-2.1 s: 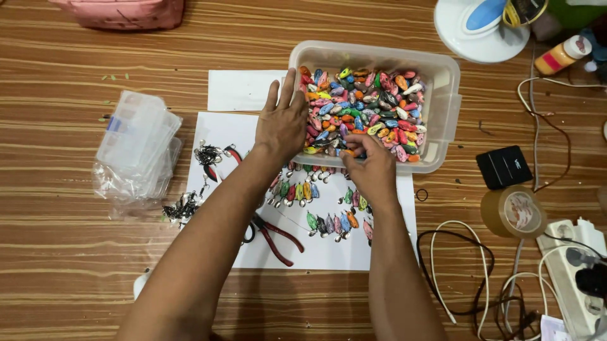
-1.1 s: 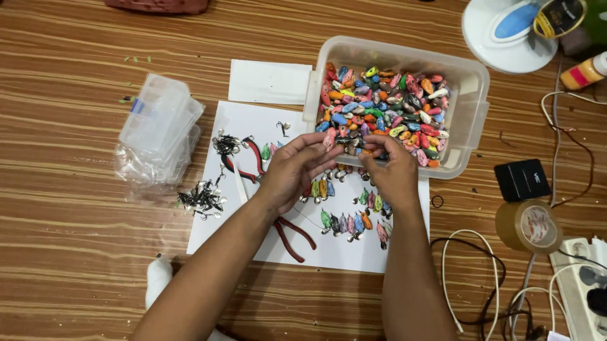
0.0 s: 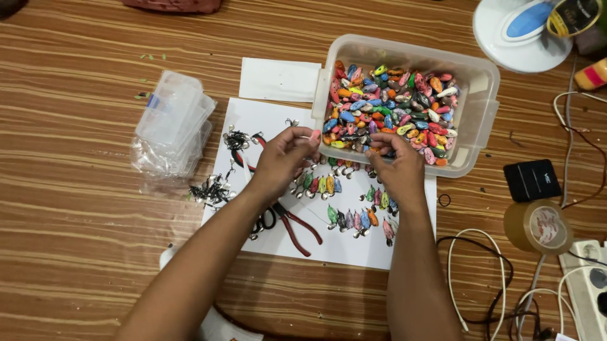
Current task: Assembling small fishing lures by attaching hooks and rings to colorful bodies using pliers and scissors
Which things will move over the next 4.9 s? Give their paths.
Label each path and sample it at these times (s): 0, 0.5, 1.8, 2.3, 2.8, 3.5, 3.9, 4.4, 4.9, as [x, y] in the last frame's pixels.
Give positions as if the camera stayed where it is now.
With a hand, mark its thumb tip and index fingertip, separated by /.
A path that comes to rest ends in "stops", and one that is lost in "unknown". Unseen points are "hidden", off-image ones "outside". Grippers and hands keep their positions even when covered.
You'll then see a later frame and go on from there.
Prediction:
light pink lure body: [315, 136] [296, 174] hidden [276, 176] stops
coral red lure body: hidden hidden hidden hidden hidden [362, 131] [356, 127] [341, 130] [335, 131]
left hand: [317, 142]/[316, 137] [291, 183]/[293, 173] [332, 132]/[337, 128] [332, 133]/[339, 129] [333, 136]/[336, 125] [338, 124]/[344, 121] [353, 134]/[349, 131] [340, 139]/[334, 129] [338, 142]/[339, 122]
right hand: [368, 156]/[372, 140] [371, 156]/[360, 148] [362, 161]/[362, 147] [344, 96]/[348, 90] [341, 74]/[343, 69] [358, 142]/[375, 130] [354, 150]/[369, 131] [355, 151]/[357, 147] [355, 148]/[357, 144]

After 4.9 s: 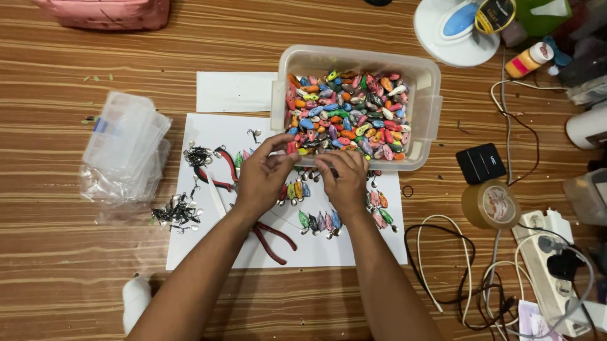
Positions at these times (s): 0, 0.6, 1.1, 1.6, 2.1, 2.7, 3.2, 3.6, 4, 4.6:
coral red lure body: [292, 148] [281, 150] [275, 150] [271, 157] [242, 193] [239, 199] hidden hidden hidden hidden
left hand: [296, 158]/[295, 138] [287, 159]/[284, 140] [278, 160]/[278, 140] [271, 165]/[275, 149] [237, 204]/[239, 193] [235, 206]/[237, 194] [288, 171]/[295, 150] [285, 164]/[296, 154] stops
right hand: [315, 161]/[316, 157] [316, 158]/[317, 156] [316, 160]/[316, 157] [318, 161]/[318, 156] [317, 162]/[317, 159] [318, 163]/[317, 159] [318, 161]/[316, 156] [313, 164]/[316, 155] [316, 162]/[325, 140] [385, 146]/[382, 129]

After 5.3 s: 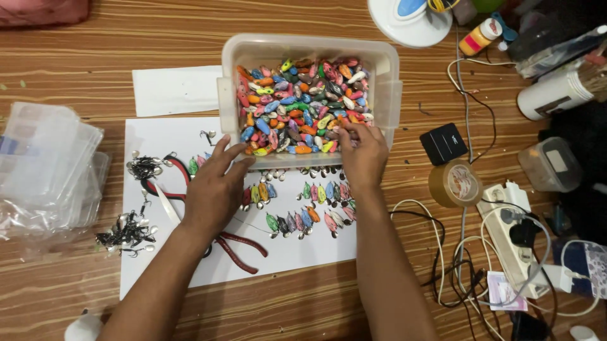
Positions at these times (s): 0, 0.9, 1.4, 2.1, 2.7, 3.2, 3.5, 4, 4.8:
yellow lure body: [328, 146] [326, 134] [324, 137] [315, 140] [313, 137] [312, 143] [305, 154] [286, 191] [285, 191]
right hand: [338, 134]/[344, 129] [323, 147]/[330, 140] [331, 137]/[328, 132] [326, 139]/[320, 132] [329, 144]/[317, 129] [315, 151]/[313, 133] [314, 157]/[309, 143] [296, 192]/[288, 189] [328, 157]/[321, 145]

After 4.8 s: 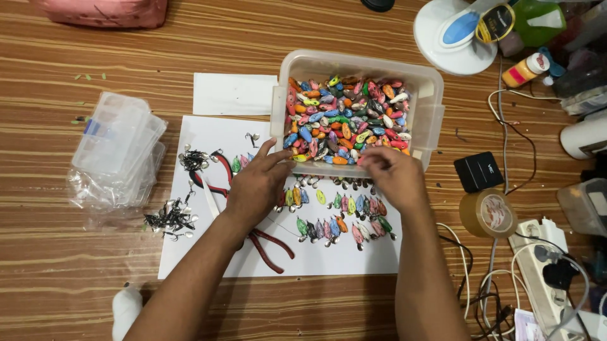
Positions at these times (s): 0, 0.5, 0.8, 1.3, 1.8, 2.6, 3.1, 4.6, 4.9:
pink-red spotted lure body: hidden hidden hidden hidden hidden hidden hidden [373, 152] [328, 192]
right hand: [366, 169]/[360, 156] [360, 159]/[353, 151] [353, 161]/[345, 145] [369, 154]/[371, 141] [341, 156]/[339, 135] [359, 152]/[357, 135] [349, 146]/[359, 144] [372, 155]/[372, 151] [331, 198]/[333, 195]

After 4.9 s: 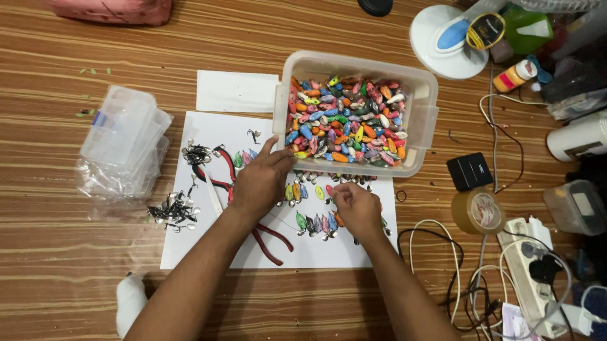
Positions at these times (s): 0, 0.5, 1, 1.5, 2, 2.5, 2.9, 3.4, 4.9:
right hand: [333, 196]/[335, 194] [326, 194]/[331, 195] [373, 157]/[373, 150] [367, 157]/[377, 143] [363, 154]/[388, 137] [358, 154]/[369, 139] [346, 155]/[345, 135] [325, 153]/[313, 145] [363, 160]/[362, 150]

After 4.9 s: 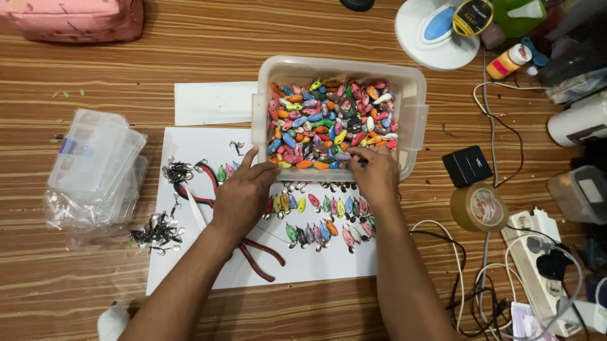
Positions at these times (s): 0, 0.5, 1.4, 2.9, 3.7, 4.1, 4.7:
orange lure body: hidden hidden hidden [379, 144] [350, 146] [350, 144] [344, 158]
left hand: [269, 176]/[277, 172] [268, 177]/[276, 174] [270, 183]/[277, 179] [271, 182]/[278, 177] [269, 181]/[277, 177] [270, 179]/[279, 174] [274, 181]/[282, 154]
right hand: [350, 163]/[349, 153] [365, 146]/[378, 136] [365, 162]/[358, 153] [376, 153]/[374, 134] [353, 155]/[356, 139] [350, 155]/[357, 141] [345, 171]/[352, 157]

